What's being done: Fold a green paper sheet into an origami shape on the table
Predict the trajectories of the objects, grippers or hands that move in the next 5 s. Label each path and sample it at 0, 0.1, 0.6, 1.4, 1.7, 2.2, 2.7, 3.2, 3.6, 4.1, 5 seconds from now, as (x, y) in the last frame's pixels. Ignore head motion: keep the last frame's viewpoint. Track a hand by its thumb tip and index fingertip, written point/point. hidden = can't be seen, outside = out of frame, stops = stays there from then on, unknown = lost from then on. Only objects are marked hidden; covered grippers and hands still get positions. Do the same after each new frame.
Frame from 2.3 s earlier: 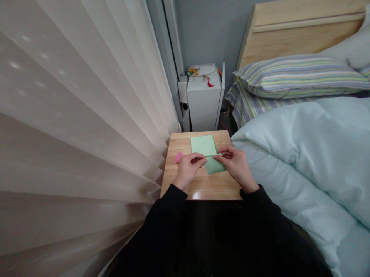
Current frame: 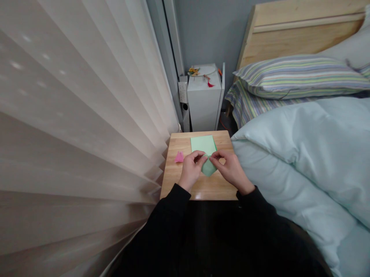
folded green origami paper: (209, 166) (209, 166) (209, 168) (210, 169) (209, 167) (208, 163) (210, 166) (211, 167) (210, 173) (206, 179) (205, 173)
left hand: (208, 156)/(206, 157) (207, 157)/(207, 157) (204, 158)/(207, 156) (205, 159)/(207, 159) (202, 157)/(203, 159) (203, 158)/(205, 158) (208, 158)/(209, 161) (208, 159)/(210, 163) (205, 162)/(208, 165) (201, 173)/(205, 177) (200, 170)/(204, 167)
right hand: (211, 158)/(211, 161) (210, 158)/(211, 161) (210, 159)/(211, 163) (210, 160)/(211, 164) (210, 160)/(212, 164) (212, 158)/(214, 160) (210, 160)/(212, 164) (209, 161)/(212, 165) (211, 164)/(211, 167) (209, 169)/(208, 170) (210, 173)/(203, 167)

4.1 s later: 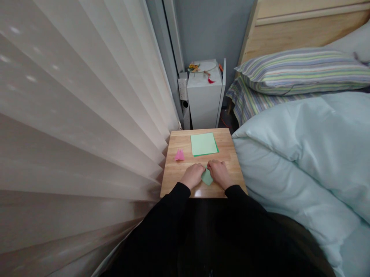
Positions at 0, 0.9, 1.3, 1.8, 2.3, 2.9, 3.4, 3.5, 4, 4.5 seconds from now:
folded green origami paper: (207, 177) (206, 171) stops
left hand: (201, 171)/(205, 175) (201, 168)/(204, 165) (200, 171)/(206, 163) (204, 172)/(207, 163) (203, 176)/(209, 171) (202, 175)/(208, 170) (200, 172)/(206, 164) (200, 172)/(206, 165) (201, 172)/(207, 166) (203, 170)/(206, 163)
right hand: (210, 167)/(209, 168) (210, 171)/(203, 165) (211, 173)/(205, 169) (211, 179)/(207, 177) (216, 174)/(212, 175) (211, 178)/(205, 172) (208, 177)/(204, 170) (208, 177)/(203, 171) (207, 177)/(202, 172) (208, 184)/(204, 180)

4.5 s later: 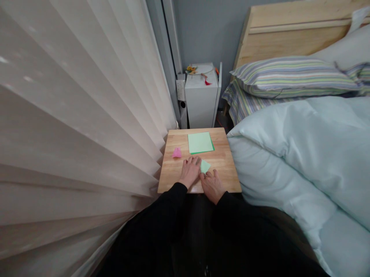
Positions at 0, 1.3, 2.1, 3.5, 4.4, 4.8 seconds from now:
left hand: (199, 167)/(202, 161) (201, 173)/(202, 169) (203, 173)/(204, 169) (202, 163)/(202, 162) (198, 154)/(200, 154) (201, 159)/(201, 154)
right hand: (204, 180)/(200, 177) (210, 173)/(206, 164) (213, 168)/(212, 165) (209, 162)/(208, 161) (208, 158)/(209, 159) (207, 158)/(205, 159)

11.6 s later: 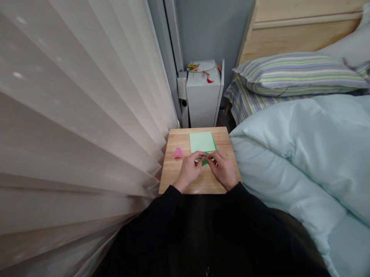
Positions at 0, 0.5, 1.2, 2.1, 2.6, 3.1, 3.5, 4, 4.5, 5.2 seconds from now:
left hand: (203, 159)/(208, 157) (203, 159)/(206, 157) (204, 159)/(207, 157) (204, 159)/(206, 161) (202, 159)/(205, 160) (204, 160)/(205, 162) (205, 161)/(205, 163) (203, 162)/(206, 165) (206, 165)/(204, 169) (204, 164)/(203, 167)

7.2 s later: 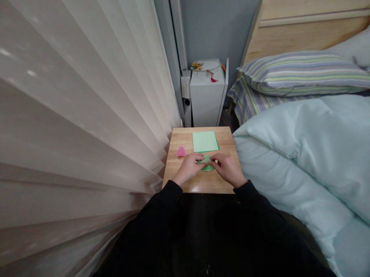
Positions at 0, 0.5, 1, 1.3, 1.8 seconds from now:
folded green origami paper: (206, 163) (207, 166) (207, 168) (207, 169) (205, 171)
right hand: (210, 162)/(210, 164) (210, 162)/(209, 164) (207, 165)/(209, 168) (208, 167)/(209, 169) (207, 171)/(206, 171)

